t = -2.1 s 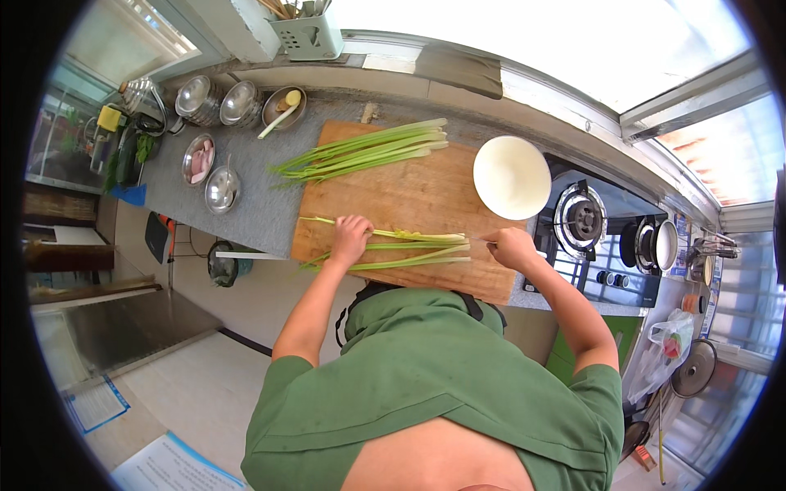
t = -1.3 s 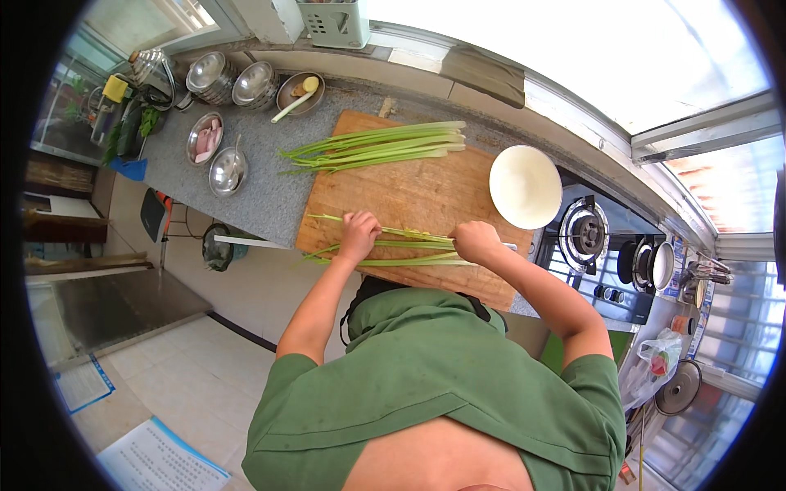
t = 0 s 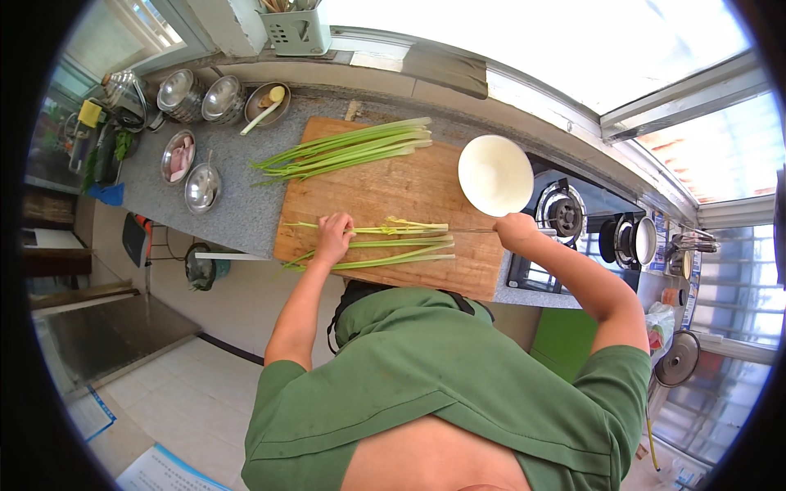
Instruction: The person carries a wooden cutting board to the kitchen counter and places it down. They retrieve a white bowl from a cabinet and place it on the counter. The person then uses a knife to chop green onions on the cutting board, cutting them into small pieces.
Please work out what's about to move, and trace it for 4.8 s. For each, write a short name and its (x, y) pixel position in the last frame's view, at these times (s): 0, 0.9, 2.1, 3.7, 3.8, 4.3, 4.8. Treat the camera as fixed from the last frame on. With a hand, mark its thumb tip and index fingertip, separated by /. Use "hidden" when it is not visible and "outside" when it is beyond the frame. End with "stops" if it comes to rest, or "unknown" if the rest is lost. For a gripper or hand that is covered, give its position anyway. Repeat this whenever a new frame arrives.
kitchen knife: (476, 230) (472, 242) (440, 222) (350, 251) (351, 241) (348, 241) (443, 243)
small bunch of green onion stalks: (378, 242) (375, 242) (368, 234) (364, 239) (366, 237) (384, 228) (388, 220)
left hand: (353, 233)/(349, 227) (418, 257)/(421, 212) (418, 231)/(420, 204) (344, 255)/(337, 241) (344, 255)/(337, 242) (325, 235)/(318, 223) (400, 188)/(393, 175)
right hand: (506, 233)/(505, 233) (482, 273)/(484, 262) (445, 249)/(446, 237) (365, 278)/(367, 265) (368, 275)/(367, 268) (372, 272)/(369, 261) (447, 278)/(447, 273)

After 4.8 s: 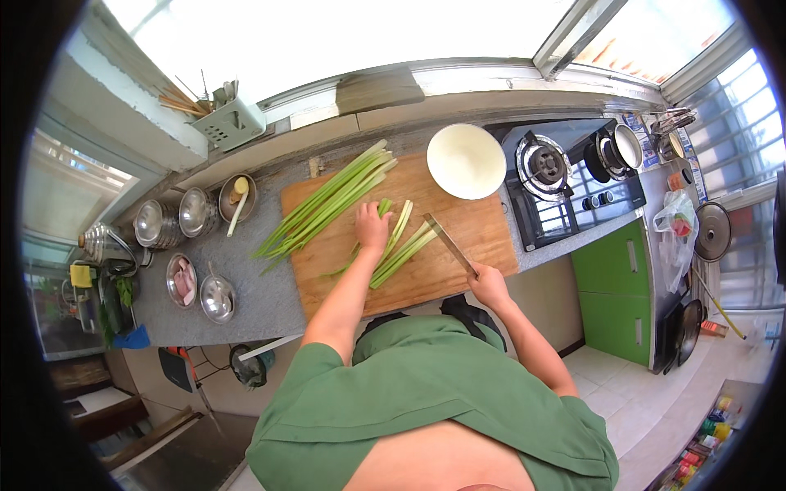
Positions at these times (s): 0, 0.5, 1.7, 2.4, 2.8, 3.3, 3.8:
kitchen knife: (451, 244) (439, 218) (424, 224) (428, 225) (422, 225) stops
small bunch of green onion stalks: (393, 248) (392, 245) (382, 263) (382, 262) (380, 263) stops
left hand: (389, 215)/(378, 207) (421, 244)/(395, 209) (420, 245)/(405, 223) (421, 247)/(412, 228) stops
right hand: (469, 274)/(467, 268) (460, 241)/(454, 226) (451, 245)/(443, 230) (451, 246)/(445, 231) (449, 245)/(445, 232) (455, 254)/(449, 238) (457, 249)/(449, 243)

